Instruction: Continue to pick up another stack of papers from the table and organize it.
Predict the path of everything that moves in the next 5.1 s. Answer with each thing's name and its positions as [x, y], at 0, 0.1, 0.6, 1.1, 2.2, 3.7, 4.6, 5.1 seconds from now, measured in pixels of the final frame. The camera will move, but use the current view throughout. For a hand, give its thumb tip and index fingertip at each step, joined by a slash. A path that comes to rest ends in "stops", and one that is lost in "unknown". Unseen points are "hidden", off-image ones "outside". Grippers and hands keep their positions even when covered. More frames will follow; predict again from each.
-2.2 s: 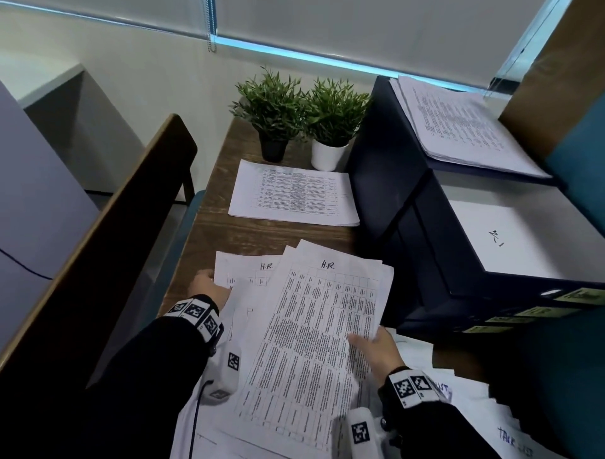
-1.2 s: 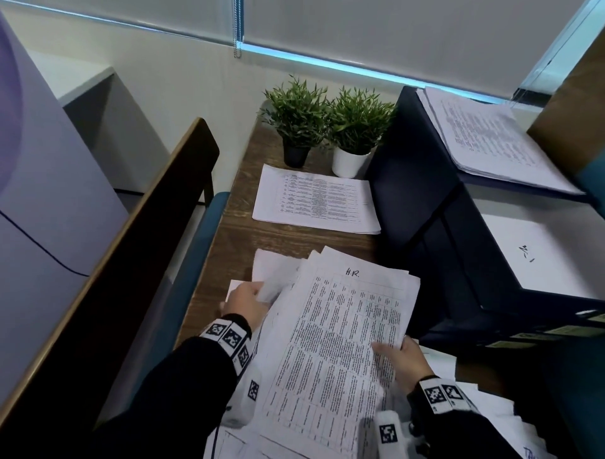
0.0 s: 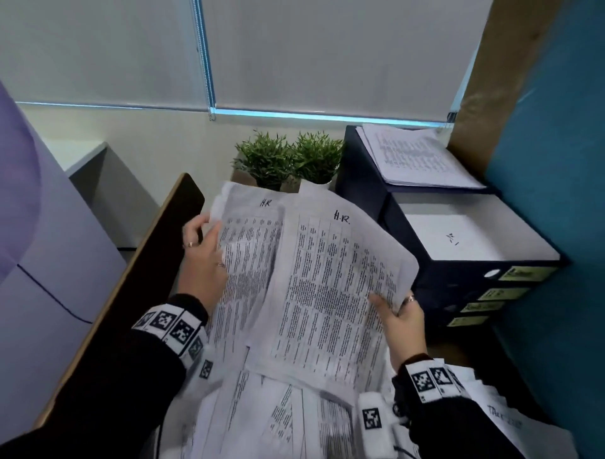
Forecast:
stack of papers marked H.R.: [307, 293] [310, 282] [344, 241] [365, 244] [345, 343] [289, 279] [293, 281] [294, 286]
left hand: [210, 255]/[218, 225] [201, 235]/[207, 210] [241, 161]/[250, 155] [325, 251]/[300, 209] [298, 328]/[303, 322] [241, 296]/[236, 284] [242, 331]/[235, 300] [240, 377]/[226, 332]
right hand: [371, 295]/[377, 282] [379, 287]/[387, 271] [415, 238]/[405, 218] [435, 269]/[489, 224] [440, 321]/[429, 305] [340, 297]/[338, 305] [337, 318]/[346, 311] [344, 343]/[348, 340]

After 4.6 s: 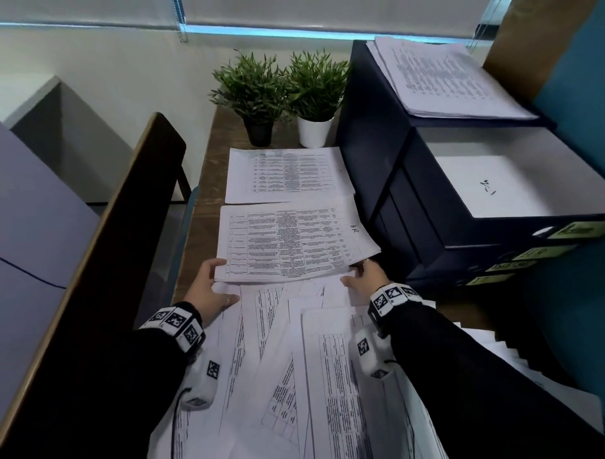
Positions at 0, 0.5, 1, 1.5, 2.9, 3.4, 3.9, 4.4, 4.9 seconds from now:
stack of Task List papers: [529, 379] [529, 379] [529, 379] outside outside [417, 454] [420, 452] [345, 441] [354, 443]
left hand: [236, 299]/[225, 264] [236, 350]/[217, 301] [276, 316]/[275, 290] [429, 424]/[417, 397] [426, 411]/[423, 386] [392, 381]/[383, 370] [410, 399]/[400, 393] [307, 365]/[297, 358] [328, 384]/[328, 375]
right hand: [342, 280]/[352, 271] [350, 307]/[355, 304] [437, 289]/[428, 288] [484, 425]/[496, 390] [528, 417]/[549, 428] [504, 381]/[503, 369] [484, 394]/[489, 389] [468, 384]/[470, 372] [452, 387]/[446, 389]

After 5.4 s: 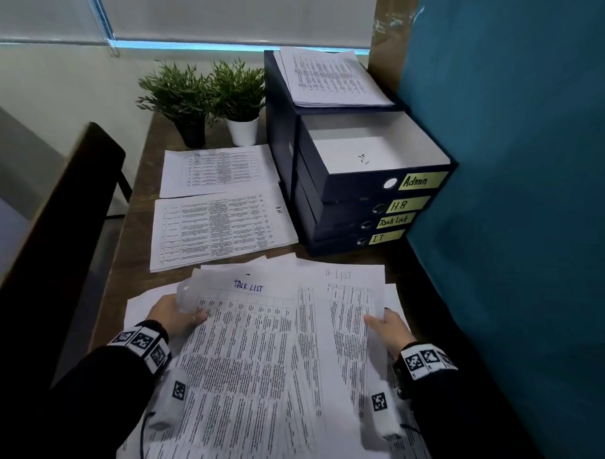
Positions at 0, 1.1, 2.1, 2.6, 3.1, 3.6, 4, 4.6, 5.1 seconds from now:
stack of Task List papers: [241, 369] [273, 368] [275, 353] [271, 348] [269, 277] [264, 335] [265, 341] [260, 337] [258, 349]
Task List sheet with faint heading: [354, 336] [414, 206] [275, 344] [271, 338] [269, 277] [264, 330] [265, 336] [260, 334] [260, 346]
Task List sheet with blue heading: hidden [384, 383] [377, 331] [406, 270] [347, 172] hidden hidden hidden hidden
Task List sheet with pencil heading: hidden hidden hidden [380, 391] [369, 364] [362, 346] [369, 343] [405, 306] [384, 225]
left hand: [204, 324]/[198, 310] [227, 303]/[225, 300] [237, 324]/[236, 305] [242, 309]/[235, 300] [220, 245]/[231, 244] [222, 304]/[210, 295] [222, 316]/[212, 306] [219, 312]/[213, 305] [221, 319]/[215, 304]
right hand: [365, 314]/[366, 317] [490, 184]/[483, 177] [411, 313]/[415, 317] [468, 221]/[464, 216] [360, 204]/[350, 203] [370, 327]/[389, 320] [386, 318]/[392, 319] [454, 291]/[454, 291] [447, 200]/[445, 186]

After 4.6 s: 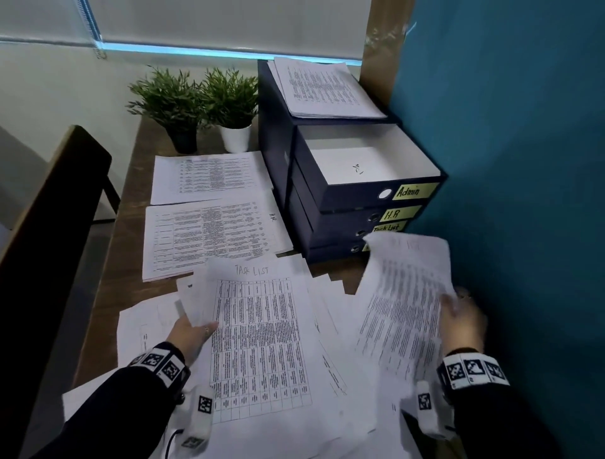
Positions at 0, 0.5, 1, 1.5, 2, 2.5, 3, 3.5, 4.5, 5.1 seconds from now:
stack of Task List papers: [257, 345] [256, 358] [256, 344] [235, 268] [256, 256] [273, 261] [272, 237] [280, 248] [388, 316] [425, 321]
Task List sheet with pencil heading: [402, 312] [393, 238] [277, 332] [237, 268] [250, 260] [269, 262] [266, 235] [276, 245] [389, 316] [426, 321]
printed sheets marked Admin: hidden hidden hidden hidden [266, 355] [266, 355] [266, 355] [266, 355] [266, 355] [279, 331]
left hand: [216, 322]/[209, 315] [219, 329]/[211, 313] [207, 311]/[192, 311] [192, 274]/[186, 251] [229, 279]/[207, 249] [245, 292]/[226, 264] [239, 252]/[226, 218] [248, 253]/[248, 223] [299, 317]/[301, 310] [381, 352]/[373, 303]
right hand: [446, 296]/[445, 296] [442, 213]/[441, 199] [321, 287]/[320, 286] [300, 255]/[298, 236] [287, 271]/[293, 240] [302, 286]/[303, 253] [311, 237]/[312, 214] [319, 244]/[312, 223] [422, 309]/[420, 300] [473, 295]/[447, 269]

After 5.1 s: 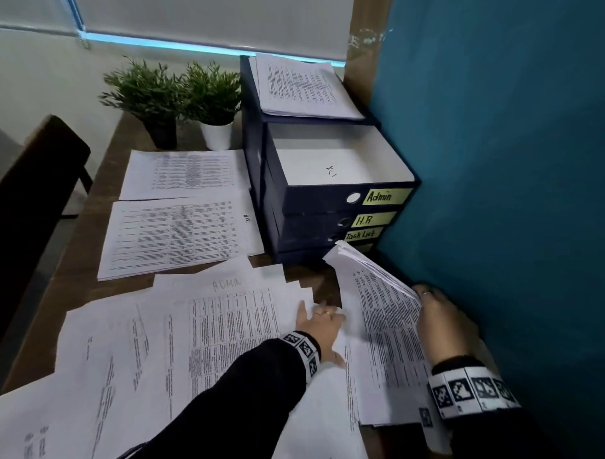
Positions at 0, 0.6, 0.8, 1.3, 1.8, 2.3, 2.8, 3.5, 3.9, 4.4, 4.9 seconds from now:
stack of Task List papers: [388, 336] [378, 340] [367, 344] [358, 364] [360, 352] [359, 338] stops
Task List sheet with pencil heading: [388, 336] [378, 340] [367, 344] [358, 364] [360, 352] [359, 338] stops
printed sheets marked Admin: [232, 341] [209, 329] [189, 329] [157, 335] [212, 406] [187, 396] [183, 406] [225, 408] [211, 406] [215, 396] [209, 401]
left hand: [344, 366]/[341, 313] [308, 350]/[316, 315] [299, 344]/[314, 314] [285, 333]/[301, 313] [273, 329]/[300, 296] [150, 334]/[147, 318] [137, 375]/[100, 338] [117, 384]/[97, 346] [115, 377]/[109, 349] [105, 369]/[96, 357] [110, 360]/[98, 362]
right hand: [439, 310]/[415, 281] [419, 325]/[403, 300] [417, 330]/[404, 301] [408, 346]/[402, 319] [405, 329]/[399, 305] [262, 339]/[270, 327] [211, 374]/[235, 350] [282, 349]/[270, 354] [250, 350]/[252, 348] [259, 351]/[272, 347] [252, 352]/[260, 347]

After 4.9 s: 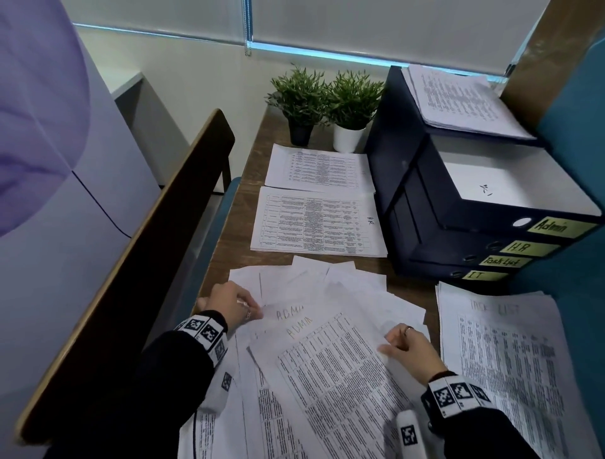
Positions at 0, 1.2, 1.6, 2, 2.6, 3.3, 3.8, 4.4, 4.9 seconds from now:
printed sheets marked Admin: [336, 379] [363, 388] [385, 384] [408, 389] [401, 397] [399, 390] [396, 404] [385, 402] [384, 402]
printed sheet marked IT: hidden [290, 392] [290, 392] [314, 381] [329, 389] [390, 299] [367, 329] [362, 326] [355, 330]
Task List sheet with thin dark heading: hidden hidden hidden hidden hidden [312, 362] [315, 376] [314, 385] [311, 391]
left hand: [263, 317]/[257, 316] [264, 302]/[267, 301] [281, 275]/[289, 283] [285, 328]/[284, 300] [310, 331]/[315, 333] [293, 300]/[301, 301] [311, 336]/[307, 316] [312, 328]/[310, 312] [301, 304]/[298, 284]
right hand: [378, 348]/[388, 345] [395, 338]/[392, 322] [418, 339]/[422, 331] [447, 344]/[459, 331] [437, 363]/[452, 342] [436, 355]/[455, 336] [434, 373]/[439, 355] [427, 372]/[441, 350] [423, 374]/[432, 355]

